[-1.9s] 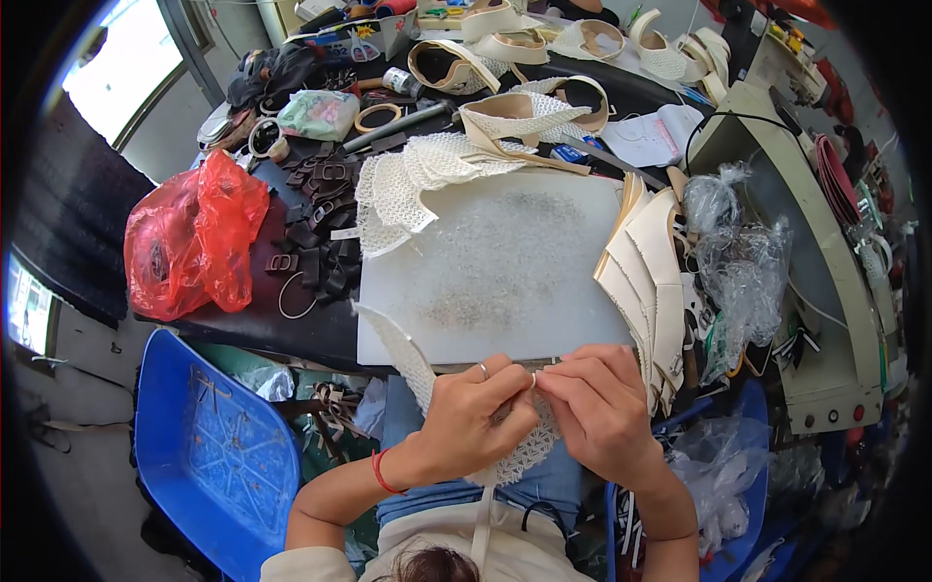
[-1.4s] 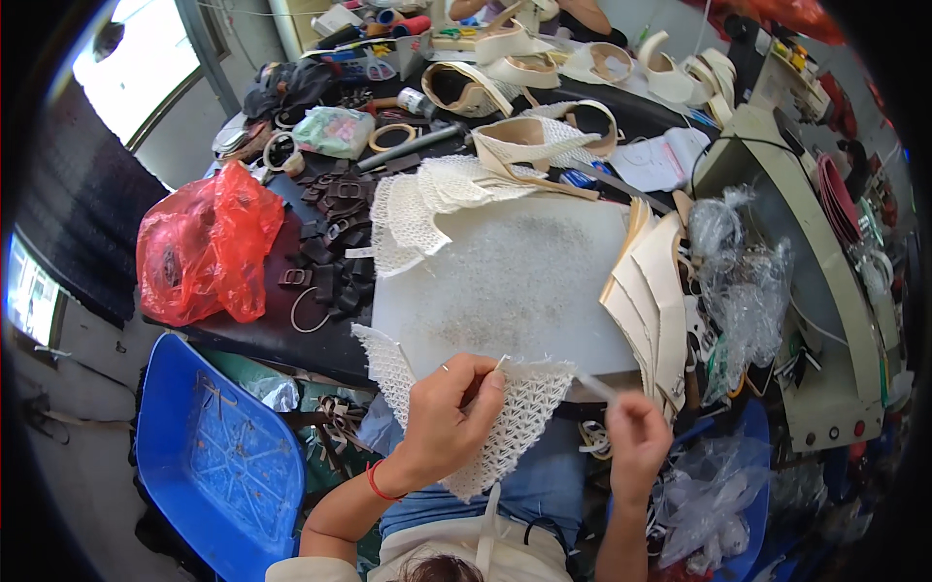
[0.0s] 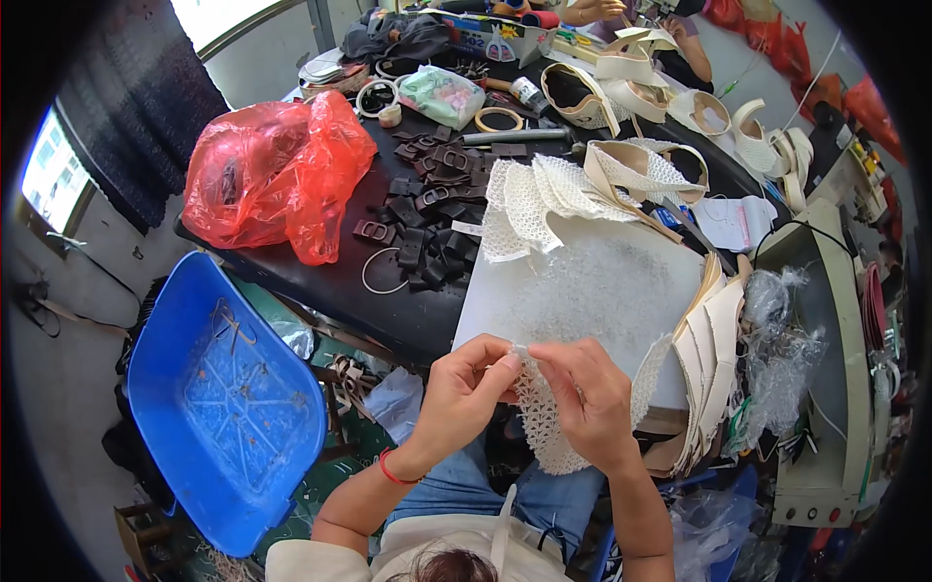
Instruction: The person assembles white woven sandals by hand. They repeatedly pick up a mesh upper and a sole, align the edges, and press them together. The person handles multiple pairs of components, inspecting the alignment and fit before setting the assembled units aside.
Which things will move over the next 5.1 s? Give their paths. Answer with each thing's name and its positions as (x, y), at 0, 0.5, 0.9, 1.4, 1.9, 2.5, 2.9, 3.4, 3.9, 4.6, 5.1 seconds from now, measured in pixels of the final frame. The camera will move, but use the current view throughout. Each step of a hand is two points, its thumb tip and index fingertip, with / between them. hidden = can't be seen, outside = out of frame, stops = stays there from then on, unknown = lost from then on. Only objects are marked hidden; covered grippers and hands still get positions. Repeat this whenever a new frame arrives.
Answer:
white woven mesh upper: (546, 422) (532, 446) (519, 378) (525, 357) (569, 290) (569, 290) (569, 290) (569, 290) (569, 290) (569, 290) (569, 321)
cream leather strap with buckle: (721, 342) (721, 342) (721, 342) (728, 350) (734, 395) (702, 420) (699, 454) (692, 469) (686, 472) (676, 455) (673, 411)
left hand: (512, 360)/(523, 361) (525, 385)/(524, 385) (515, 355)/(517, 354) (670, 319)/(693, 317) (693, 418)/(698, 392) (607, 464)/(620, 476) (610, 477)/(614, 494) (617, 488)/(613, 503) (616, 488)/(613, 497) (562, 464)/(565, 446) (568, 403)/(577, 389)
right hand: (546, 367)/(540, 351) (544, 389)/(547, 374) (603, 392)/(613, 386) (720, 391)/(741, 378) (684, 459)/(737, 439) (622, 485)/(632, 471) (606, 510)/(603, 509) (613, 511)/(619, 503) (606, 522)/(608, 510) (626, 482)/(639, 455) (652, 433)/(665, 419)

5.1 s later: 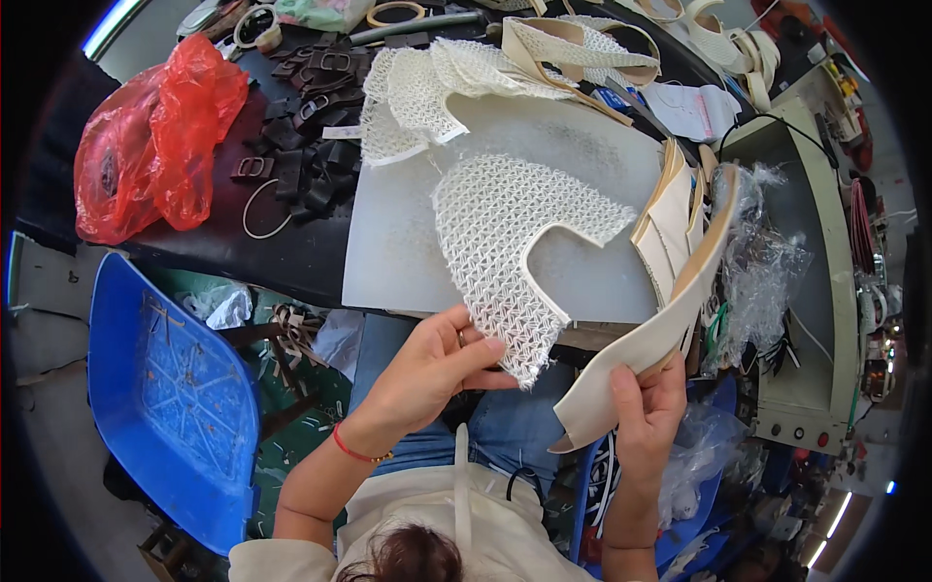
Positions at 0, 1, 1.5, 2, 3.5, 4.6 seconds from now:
white woven mesh upper: (498, 226) (481, 246) (453, 261) (460, 279) (444, 215) (485, 278)
cream leather strap with buckle: (648, 342) (588, 332) (572, 340) (596, 339) (579, 316) (621, 356)
left hand: (504, 336)/(516, 314) (505, 377)/(518, 365) (522, 399)/(525, 364) (538, 423)/(537, 384) (534, 441)/(571, 435) (507, 237)/(466, 192)
right hand: (621, 367)/(635, 346) (560, 360)/(582, 342) (552, 367)/(575, 340) (548, 389)/(560, 369) (581, 282)/(544, 294) (768, 449)/(776, 430)

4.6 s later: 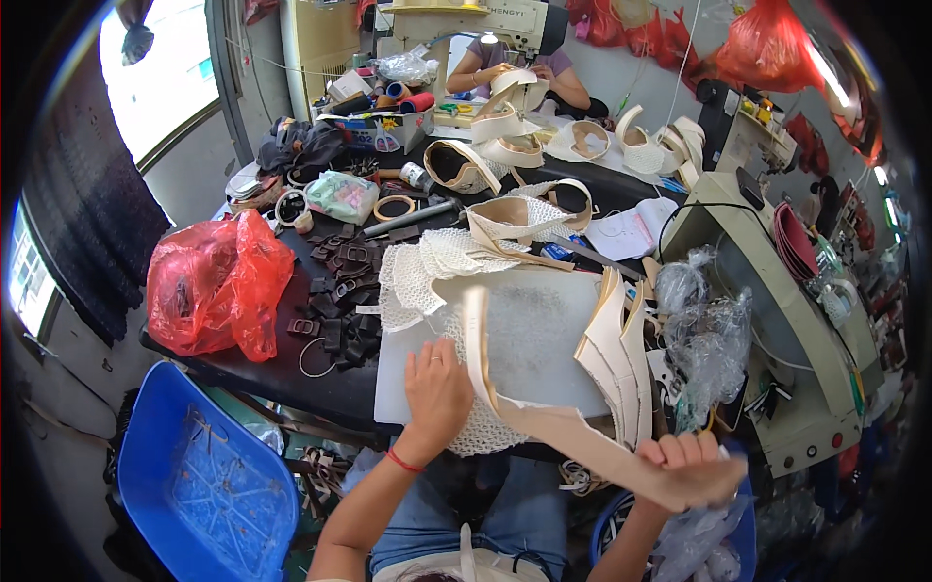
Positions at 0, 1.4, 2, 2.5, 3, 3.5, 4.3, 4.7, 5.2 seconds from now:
white woven mesh upper: (478, 407) (448, 412) (455, 417) (456, 418) (458, 411) (467, 390) (465, 396) (486, 318) (541, 154)
cream leather strap with buckle: (561, 429) (490, 511) (500, 475) (503, 470) (504, 473) (468, 484) (419, 465) (419, 388) (523, 178)
left hand: (482, 372)/(451, 345) (460, 438)/(485, 441) (473, 431)/(494, 434) (478, 441)/(493, 433) (488, 460)/(495, 439) (484, 486)/(477, 444) (440, 489)/(448, 471) (470, 413)/(468, 387) (473, 249)/(481, 248)
right hand: (708, 460)/(706, 442) (532, 514)/(515, 509) (526, 458)/(543, 437) (527, 451)/(544, 421) (531, 449)/(539, 434) (502, 457)/(508, 451) (478, 479)/(475, 446) (509, 450)/(514, 424) (502, 465)/(499, 452)

